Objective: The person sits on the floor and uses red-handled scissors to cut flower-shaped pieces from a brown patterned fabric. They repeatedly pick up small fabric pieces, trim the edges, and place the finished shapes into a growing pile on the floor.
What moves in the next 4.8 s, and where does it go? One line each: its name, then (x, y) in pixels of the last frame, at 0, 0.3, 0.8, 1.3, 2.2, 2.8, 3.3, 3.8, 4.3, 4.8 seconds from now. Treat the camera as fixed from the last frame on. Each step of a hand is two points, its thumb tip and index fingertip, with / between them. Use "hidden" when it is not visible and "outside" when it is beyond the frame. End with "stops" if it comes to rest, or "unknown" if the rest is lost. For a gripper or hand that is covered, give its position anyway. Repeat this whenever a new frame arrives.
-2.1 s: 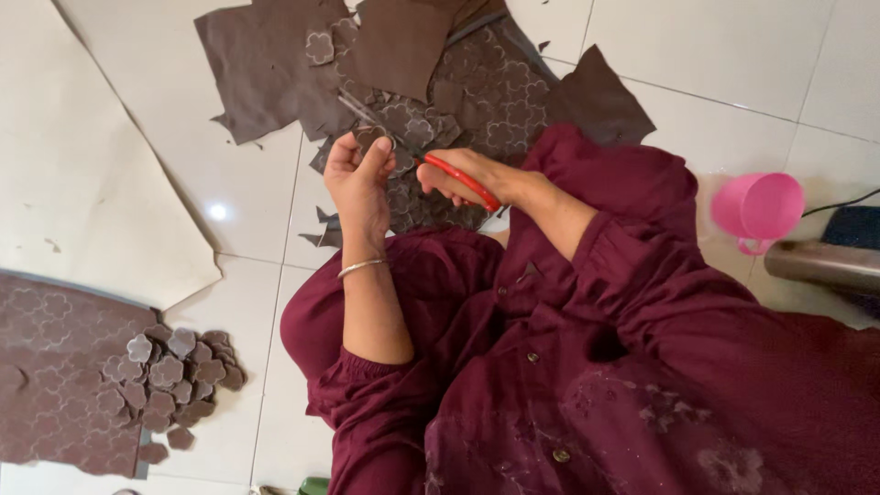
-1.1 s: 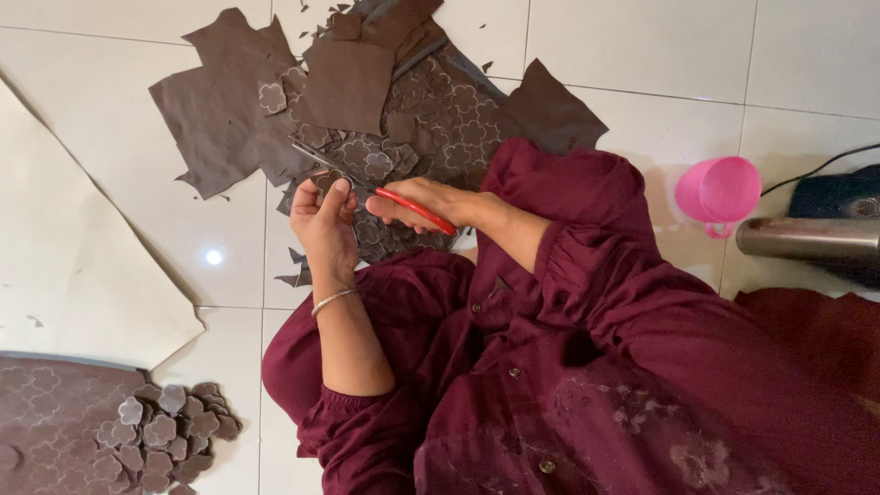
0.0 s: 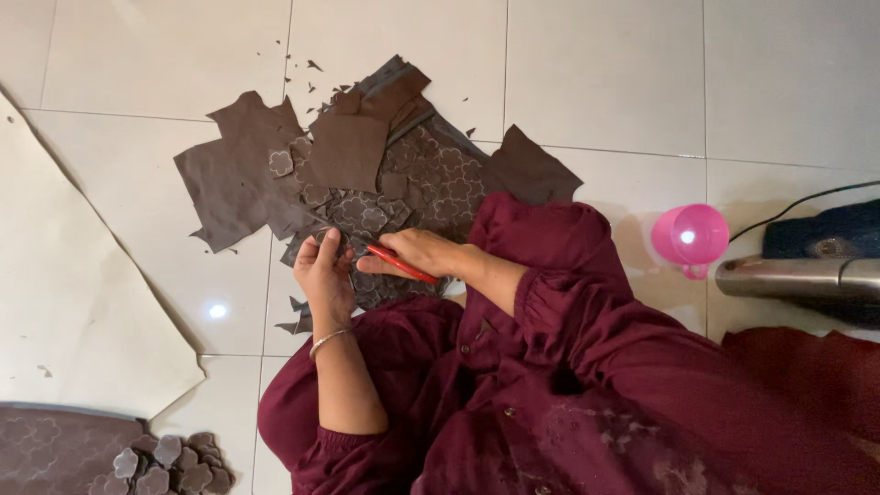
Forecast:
red-handled scissors: (369, 249) (373, 241) (388, 231) (388, 231) (407, 185) (402, 189) (392, 223) stops
brown flower-shaped fabric piece: (327, 239) (331, 236) (349, 225) (354, 223) (393, 219) (363, 211) (348, 210) (352, 209) (348, 210) (344, 208)
left hand: (332, 232)/(329, 234) (335, 228)/(332, 235) (349, 219)/(349, 221) (353, 217)/(354, 217) (387, 228)/(389, 222) (362, 219)/(361, 216) (354, 215)/(349, 216) (359, 214)/(354, 216) (353, 215)/(348, 216) (350, 216)/(345, 215)
right hand: (364, 270)/(398, 264) (371, 259)/(394, 260) (387, 240)/(399, 259) (393, 234)/(395, 259) (398, 214)/(402, 211) (391, 208)/(392, 213) (389, 238)/(390, 241) (391, 235)/(396, 248) (391, 234)/(404, 249) (391, 231)/(411, 246)

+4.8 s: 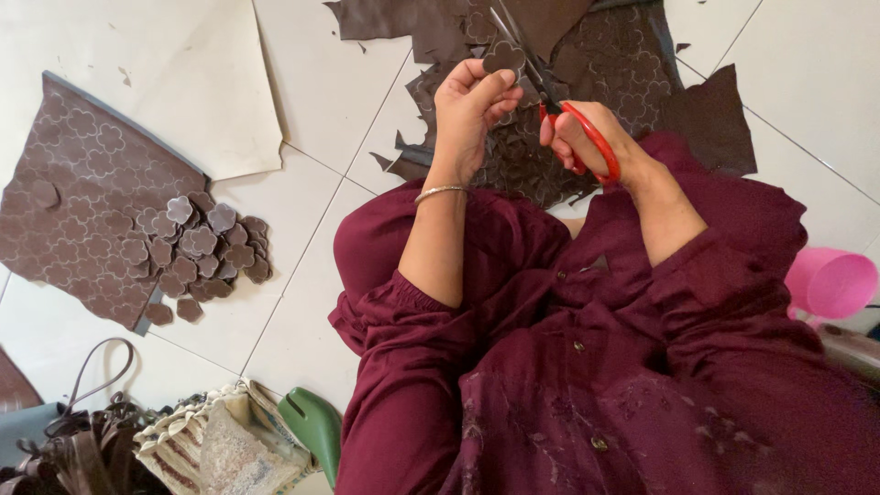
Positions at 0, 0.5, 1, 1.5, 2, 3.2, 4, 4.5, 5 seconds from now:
red-handled scissors: (555, 104) (574, 88) (555, 104) (555, 107) (560, 109) (612, 54) (623, 37) (590, 47) (603, 50)
brown flower-shaped fabric piece: (503, 60) (490, 62) (511, 77) (504, 75) (503, 73) (321, 77) hidden hidden hidden
brown flower-shaped fabric piece: hidden hidden hidden hidden hidden hidden hidden (488, 115) (574, 84)
left hand: (505, 73)/(498, 69) (491, 73)/(488, 68) (504, 82)/(505, 81) (516, 74)/(511, 76) (510, 73)/(509, 76) (324, 92)/(311, 69) (465, 118)/(461, 75) (486, 129)/(482, 95) (597, 113)/(572, 71)
right hand: (561, 112)/(550, 142) (577, 94)/(565, 133) (550, 125)/(537, 127) (560, 126)/(539, 137) (572, 130)/(561, 146) (640, 44)/(572, 83) (620, 32)/(569, 72) (552, 65)/(551, 94) (585, 94)/(603, 81)

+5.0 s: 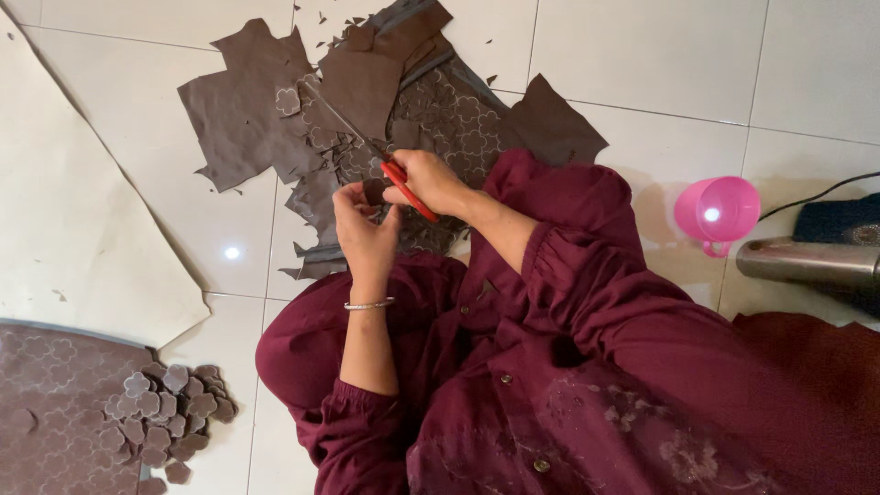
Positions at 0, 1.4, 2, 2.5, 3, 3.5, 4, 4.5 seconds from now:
red-handled scissors: (386, 164) (368, 192) (376, 195) (377, 214) stops
brown flower-shaped fabric piece: (375, 193) (349, 221) (341, 208) (334, 204) (335, 204) (333, 202) (328, 202) (324, 201)
left hand: (399, 205)/(365, 188) (353, 221)/(347, 220) (345, 210)/(331, 196) (340, 204)/(325, 190) (341, 204)/(327, 189) (339, 203)/(325, 187) (336, 204)/(320, 185) (332, 206)/(313, 187)
right hand: (389, 194)/(400, 180) (352, 207)/(384, 207) (364, 205)/(378, 215) (366, 227)/(387, 233) (364, 222)/(380, 235) (363, 220)/(389, 238) (361, 220)/(392, 237) (364, 220)/(399, 234)

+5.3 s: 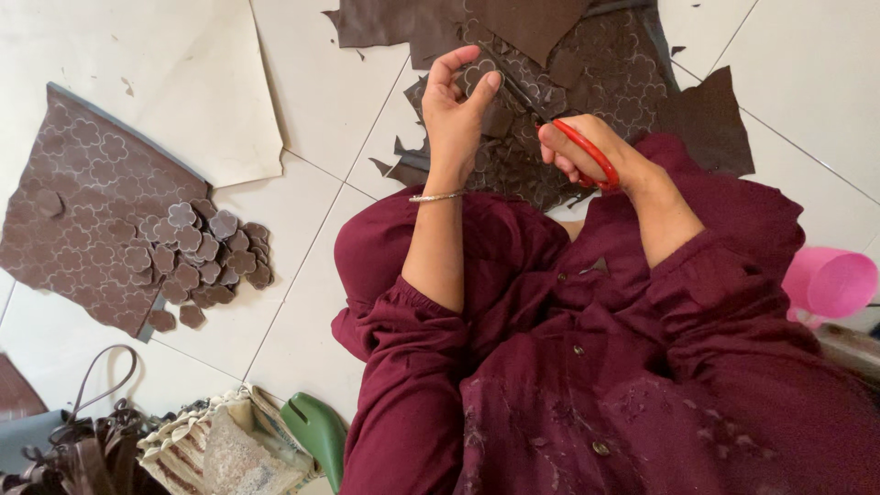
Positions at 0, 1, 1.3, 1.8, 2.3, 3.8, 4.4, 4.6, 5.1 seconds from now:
red-handled scissors: (549, 121) (546, 124) (546, 123) (551, 121) (544, 124) (566, 110) (550, 123) stops
brown flower-shaped fabric piece: (480, 77) (480, 78) (485, 78) (483, 77) (491, 80) (468, 79) (498, 86) stops
left hand: (497, 76)/(476, 50) (498, 80)/(471, 41) (501, 82)/(473, 39) (497, 82)/(473, 40) (503, 83)/(479, 41) (482, 80)/(472, 63) (511, 90)/(509, 91) stops
right hand: (540, 126)/(555, 163) (540, 128)/(551, 165) (542, 129)/(551, 167) (544, 127)/(561, 165) (542, 129)/(548, 166) (555, 122)/(568, 152) (533, 140)/(537, 136) (533, 140)/(537, 138) (545, 128)/(553, 155)

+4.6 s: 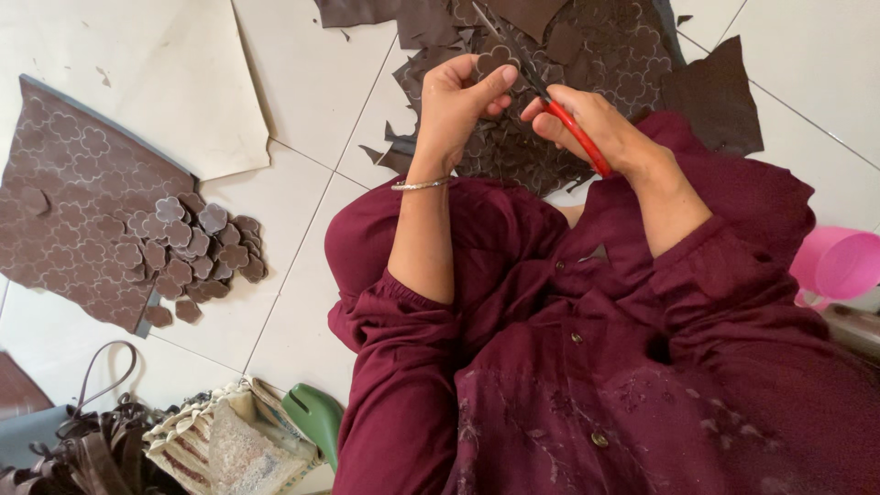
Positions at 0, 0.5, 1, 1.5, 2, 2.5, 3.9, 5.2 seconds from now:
left hand: (510, 69)/(508, 69) (508, 68)/(505, 73) (507, 69)/(504, 72) (499, 66)/(498, 65) (504, 66)/(503, 71) (500, 62)/(501, 65) (501, 58)/(495, 64) (492, 61)/(491, 58)
right hand: (530, 122)/(534, 119) (542, 110)/(551, 137) (543, 111)/(558, 138) (538, 123)/(537, 118) (544, 123)/(536, 123) (543, 113)/(548, 133) (545, 115)/(552, 138) (536, 118)/(535, 110)

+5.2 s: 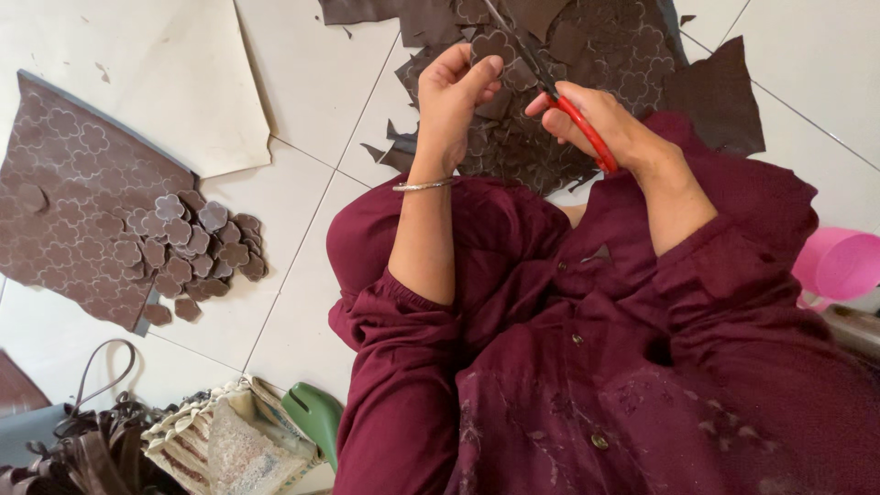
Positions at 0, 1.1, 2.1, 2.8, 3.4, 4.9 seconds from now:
red-handled scissors: (554, 95) (554, 93) (571, 65) (637, 18) (665, 11) (538, 102)
brown flower-shaped fabric piece: (492, 51) (502, 54) (500, 52) (177, 101) hidden hidden
left hand: (496, 59)/(495, 57) (505, 60)/(504, 61) (488, 55)/(494, 60) (184, 127)/(174, 119) (387, 63)/(357, 19) (496, 59)/(484, 56)
right hand: (539, 117)/(538, 110) (559, 105)/(545, 129) (575, 71)/(551, 109) (664, 3)/(591, 44) outside/(619, 24) (522, 121)/(520, 117)

